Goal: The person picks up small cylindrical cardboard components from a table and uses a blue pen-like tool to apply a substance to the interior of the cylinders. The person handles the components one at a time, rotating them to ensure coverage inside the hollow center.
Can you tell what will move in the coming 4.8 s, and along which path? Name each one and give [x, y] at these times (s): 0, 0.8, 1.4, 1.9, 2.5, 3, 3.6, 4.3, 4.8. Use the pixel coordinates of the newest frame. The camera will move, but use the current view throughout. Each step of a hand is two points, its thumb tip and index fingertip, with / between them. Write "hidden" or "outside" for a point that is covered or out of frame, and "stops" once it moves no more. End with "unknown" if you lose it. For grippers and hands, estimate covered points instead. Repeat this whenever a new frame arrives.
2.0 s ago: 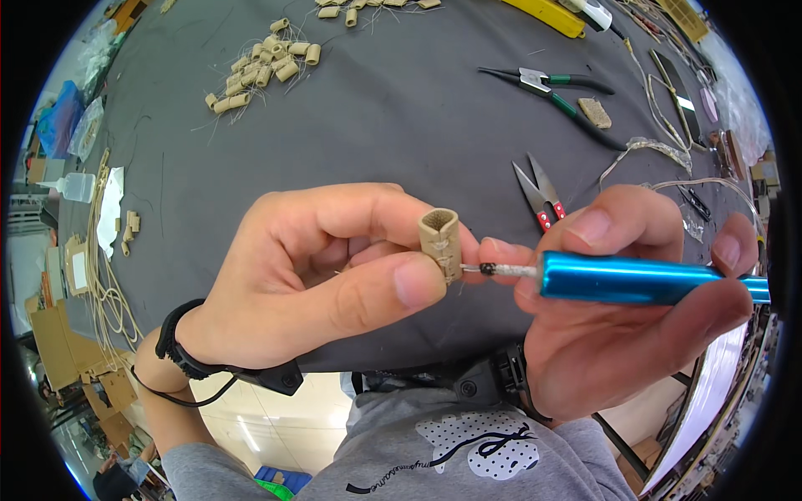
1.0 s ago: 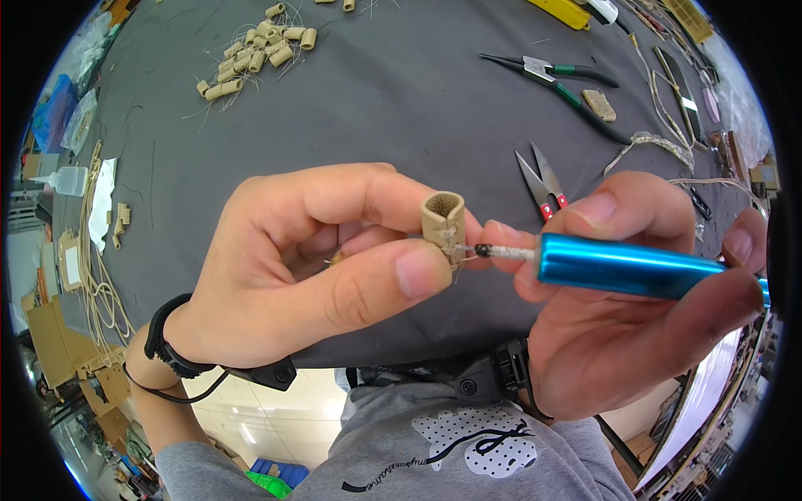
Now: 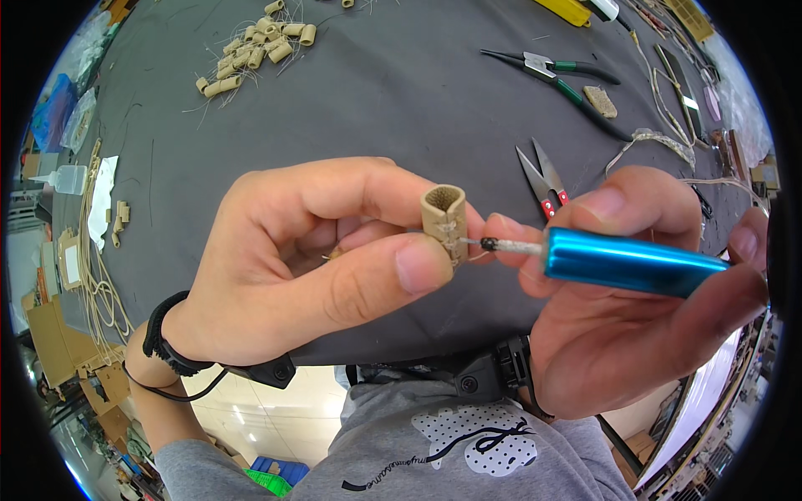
blue pen-like heating tool: [634, 264] [633, 264] [628, 262] [630, 261] [624, 264] [625, 261] [565, 196] [544, 203] [532, 202]
small beige stitched tube: [445, 224] [445, 221] [439, 220] [440, 220] [437, 219] [439, 218] [432, 212] [450, 243] [448, 240]
left hand: [499, 285]/[472, 245] [475, 271]/[458, 244] [493, 276]/[469, 248] [489, 272]/[468, 246] [490, 264]/[468, 242] [464, 253]/[453, 239] [439, 224]/[440, 233] [450, 245]/[447, 255] [438, 226]/[424, 249]
right hand: [758, 297]/[736, 185] [760, 294]/[738, 172] [761, 304]/[740, 158] [762, 295]/[737, 171] [761, 293]/[683, 170] [759, 297]/[688, 167] [464, 288]/[489, 161] [451, 295]/[467, 190] [429, 286]/[455, 181]

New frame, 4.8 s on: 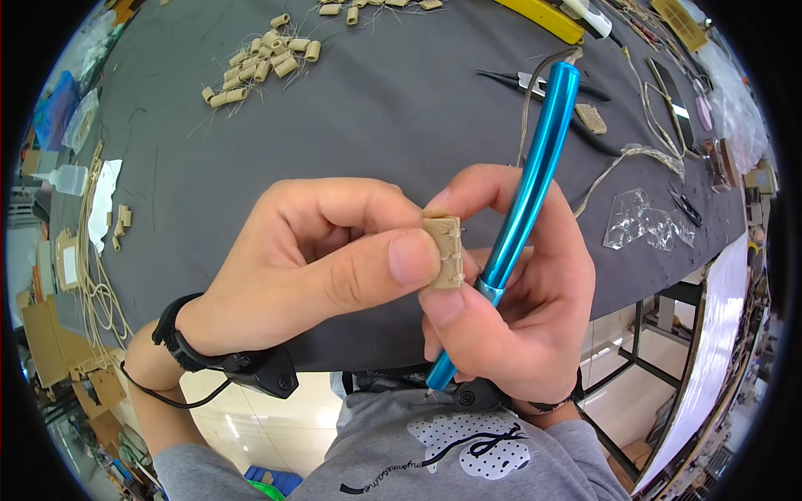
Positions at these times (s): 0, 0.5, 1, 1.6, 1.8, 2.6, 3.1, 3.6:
blue pen-like heating tool: [521, 217] [647, 259] [621, 282] [615, 279] [613, 275] [616, 270] [539, 221] [594, 220]
small beige stitched tube: [444, 252] [439, 231] [444, 241] [446, 237] [446, 236] [445, 234] [485, 246] [305, 158]
left hand: [439, 239]/[423, 260] [424, 211]/[407, 246] [436, 239]/[407, 257] [439, 234]/[404, 255] [435, 232]/[402, 253] [436, 228]/[408, 250] [420, 206]/[398, 249] [327, 191]/[327, 126]
right hand: [429, 293]/[452, 198] [720, 255]/[691, 194] [728, 317]/[720, 209] [731, 334]/[716, 202] [731, 331]/[706, 199] [728, 310]/[705, 196] [459, 277]/[473, 177] [553, 220]/[552, 181]

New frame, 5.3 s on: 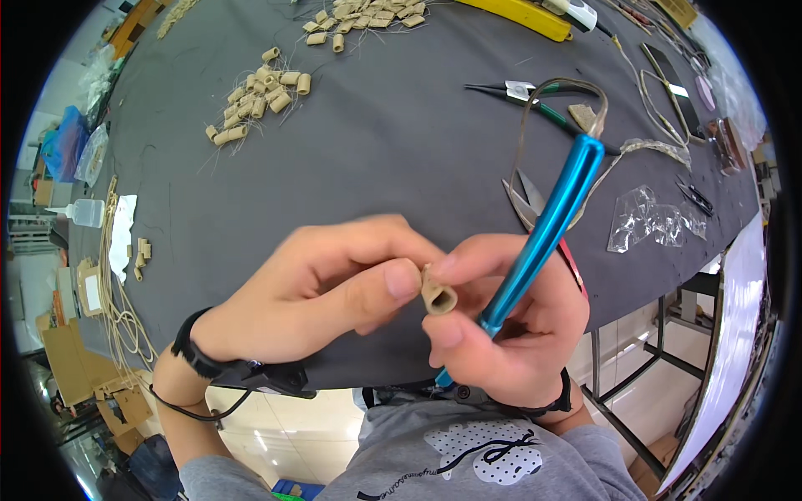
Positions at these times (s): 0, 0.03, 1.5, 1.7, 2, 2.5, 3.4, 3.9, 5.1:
blue pen-like heating tool: [531, 257] [538, 254] [573, 387] [572, 378] [568, 376] [571, 373] [566, 369] [619, 310] [470, 269]
small beige stitched tube: [436, 292] [441, 289] [432, 299] [434, 296] [433, 294] [431, 292] [427, 291] [410, 266] [427, 304]
left hand: [421, 304]/[441, 277] [421, 310]/[435, 267] [366, 300]/[383, 283] [370, 299]/[383, 283] [378, 301]/[386, 282] [371, 300]/[383, 280] [367, 297]/[379, 280] [346, 281]/[377, 256] [387, 311]/[383, 278]
right hand: [427, 338]/[448, 262] [429, 335]/[450, 260] [532, 317]/[620, 443] [604, 465]/[542, 339] [643, 421]/[543, 328] [645, 431]/[546, 329] [643, 418]/[525, 329] [673, 285]/[646, 212] [455, 256]/[416, 262]

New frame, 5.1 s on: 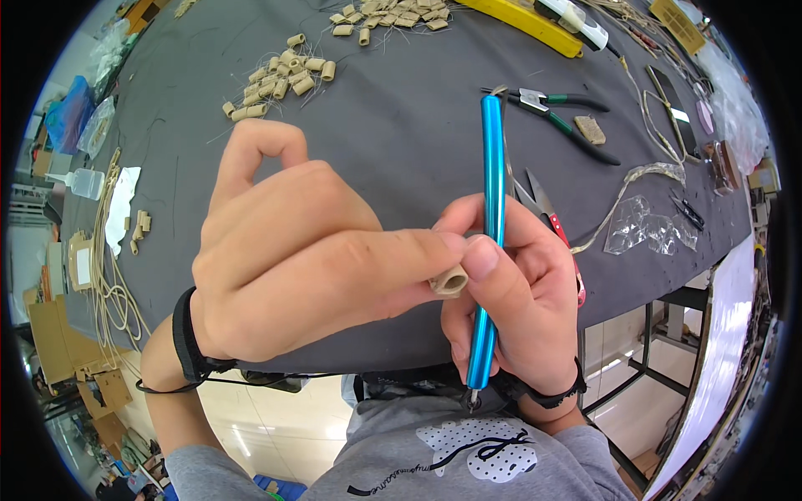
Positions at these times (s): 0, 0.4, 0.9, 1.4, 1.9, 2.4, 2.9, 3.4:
blue pen-like heating tool: [494, 244] [647, 353] [602, 380] [583, 372] [560, 354] [567, 346] [557, 336] [555, 333]
small beige stitched tube: [449, 278] [423, 278] [429, 276] [437, 268] [454, 254] [453, 251] [450, 247] [448, 245]
left hand: [410, 283]/[417, 243] [407, 282]/[401, 241] [401, 295]/[406, 266] [373, 289]/[395, 265] [384, 277]/[431, 246] [387, 273]/[424, 247] [389, 270]/[431, 237] [388, 268]/[431, 234]
right hand: [484, 228]/[440, 239] [699, 320]/[682, 251] [560, 316]/[482, 344] [577, 286]/[493, 284] [603, 378]/[574, 316] [632, 394]/[600, 287] [618, 446]/[733, 366] [607, 441]/[734, 354]

